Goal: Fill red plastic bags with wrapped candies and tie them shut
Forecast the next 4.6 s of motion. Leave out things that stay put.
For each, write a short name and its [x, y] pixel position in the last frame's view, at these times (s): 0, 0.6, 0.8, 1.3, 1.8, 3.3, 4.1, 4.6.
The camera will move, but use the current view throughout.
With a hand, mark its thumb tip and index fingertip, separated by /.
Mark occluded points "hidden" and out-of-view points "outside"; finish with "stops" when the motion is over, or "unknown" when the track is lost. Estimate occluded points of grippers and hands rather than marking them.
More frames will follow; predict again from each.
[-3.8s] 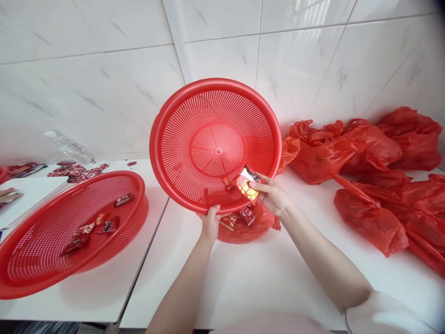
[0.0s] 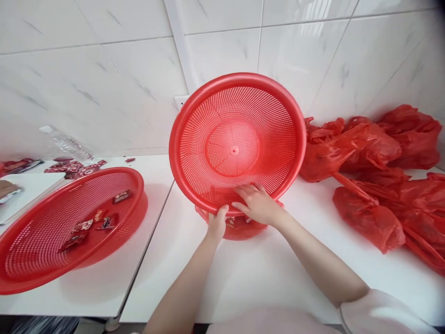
red plastic colander basket: [237, 145] [226, 148] [226, 148] [206, 147] [192, 146] [196, 147] [233, 126] [284, 87]
red plastic colander basket: [74, 228] [74, 228] [74, 228] [74, 228] [74, 228] [74, 228] [74, 228] [59, 233]
small red wrapped candy: [236, 183] [238, 191] [243, 187] [249, 193] hidden hidden hidden hidden
left hand: [226, 205]/[221, 198] [223, 200]/[219, 190] [223, 200]/[218, 188] [210, 197]/[211, 190] [202, 195]/[202, 189] [204, 196]/[204, 189] [161, 196]/[144, 195] [131, 206]/[135, 209]
right hand: [233, 204]/[233, 191] [238, 192]/[239, 195] [242, 186]/[249, 196] [247, 191]/[252, 201] [240, 201]/[236, 200] [240, 196]/[239, 181] [265, 164]/[261, 168] [300, 153]/[295, 158]

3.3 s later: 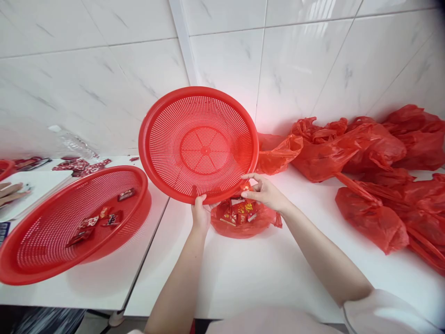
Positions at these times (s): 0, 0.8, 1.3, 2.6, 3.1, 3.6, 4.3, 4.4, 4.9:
red plastic colander basket: [199, 146] [235, 126] [282, 89] [32, 269] [93, 213] [103, 188] stops
red plastic colander basket: [77, 223] [77, 223] [69, 227] hidden hidden [202, 163] stops
red plastic bag of candies: [243, 217] [243, 217] [243, 217] [243, 217] [243, 217] [241, 228] [257, 247] [259, 257] [318, 276]
left hand: [206, 194]/[206, 187] [164, 193]/[148, 193] [136, 203]/[139, 206] unknown
right hand: [242, 194]/[241, 180] [267, 163]/[263, 167] [302, 152]/[297, 158] [139, 231]/[141, 238] [133, 214]/[130, 216] [209, 231]/[203, 227] [320, 169]/[302, 171] [317, 161]/[297, 165] [275, 212]/[268, 213]

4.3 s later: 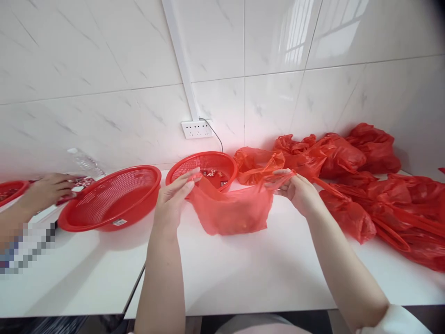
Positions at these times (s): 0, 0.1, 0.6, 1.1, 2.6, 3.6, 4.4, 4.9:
red plastic bag of candies: [233, 208] [232, 210] [248, 213] [249, 209] [238, 197] [260, 189] [282, 206] [419, 190]
left hand: [195, 181]/[198, 176] [201, 173]/[206, 170] [256, 207]/[260, 201] [249, 182]/[255, 188] [225, 190]/[230, 197] [218, 178]/[217, 189] [220, 192]/[219, 196] [219, 192]/[215, 194]
right hand: [285, 168]/[275, 172] [280, 162]/[270, 167] [249, 194]/[244, 193] [255, 188]/[251, 186] [243, 182]/[238, 170] [310, 151]/[311, 171] [297, 198]/[284, 198] [406, 186]/[404, 181]

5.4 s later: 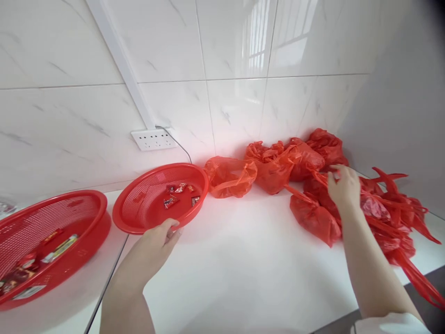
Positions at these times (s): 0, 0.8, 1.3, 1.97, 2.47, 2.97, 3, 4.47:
thin red plastic bag: [230, 177] [244, 213] [243, 218] [202, 213] [193, 232] [150, 248] [150, 248] [217, 218]
thin orange-red plastic bag: [232, 181] [250, 207] [254, 209] [218, 192] [240, 212] [242, 172] [241, 172] [228, 191]
left hand: [181, 228]/[180, 231] [196, 236]/[198, 236] [224, 239]/[231, 246] [196, 207]/[196, 197] [180, 237]/[185, 233] [141, 232]/[140, 241] [141, 232]/[140, 241] [204, 238]/[202, 234]
right hand: [330, 174]/[329, 167] [245, 226]/[246, 229] [245, 213]/[248, 221] [223, 221]/[221, 220] [248, 213]/[254, 216] [260, 171]/[249, 167] [259, 170]/[249, 166] [252, 190]/[260, 194]

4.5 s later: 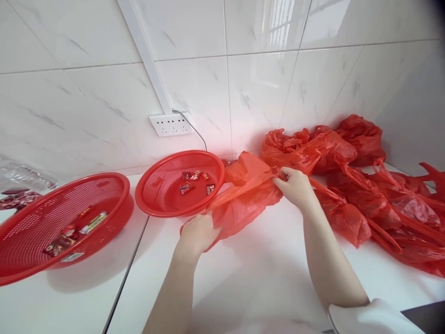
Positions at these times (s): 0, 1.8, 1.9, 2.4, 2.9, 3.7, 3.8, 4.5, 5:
red plastic colander basket: [180, 184] [180, 184] [180, 184] [180, 184] [180, 184] [180, 167] [182, 166] [200, 173] [200, 173]
thin red plastic bag: [235, 206] [228, 233] [228, 232] [229, 250] [230, 242] stops
left hand: [221, 225]/[218, 221] [225, 254]/[216, 256] [223, 255]/[215, 258] [227, 249]/[228, 229] [221, 239]/[220, 222] [198, 224]/[199, 216] [199, 225]/[200, 217] [203, 225]/[208, 220] [203, 225]/[207, 218]
right hand: [273, 180]/[282, 184] [248, 245]/[230, 230] [250, 246]/[231, 227] [250, 253]/[234, 231] [251, 251]/[234, 215] [242, 214]/[235, 210] [238, 215]/[231, 210] [222, 223]/[219, 217] [225, 221]/[220, 213]

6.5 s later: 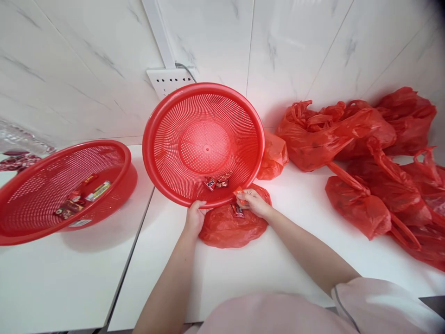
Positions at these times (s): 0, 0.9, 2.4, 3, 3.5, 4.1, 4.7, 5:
red plastic colander basket: [204, 146] [203, 146] [203, 146] [202, 147] [216, 145] [198, 144] [212, 146] [214, 148]
small orange-red wrapped candy: [239, 194] [241, 193] [239, 200] [236, 214] [228, 224] stops
white and red wrapped candy: hidden hidden hidden hidden [233, 177] [240, 194] [239, 223] [239, 223]
right hand: [237, 195]/[247, 201] [236, 197]/[240, 205] [239, 191]/[243, 208] [232, 205]/[237, 214] [221, 205]/[220, 187] [238, 185]/[237, 193] [228, 197]/[225, 185] [225, 208]/[221, 190]

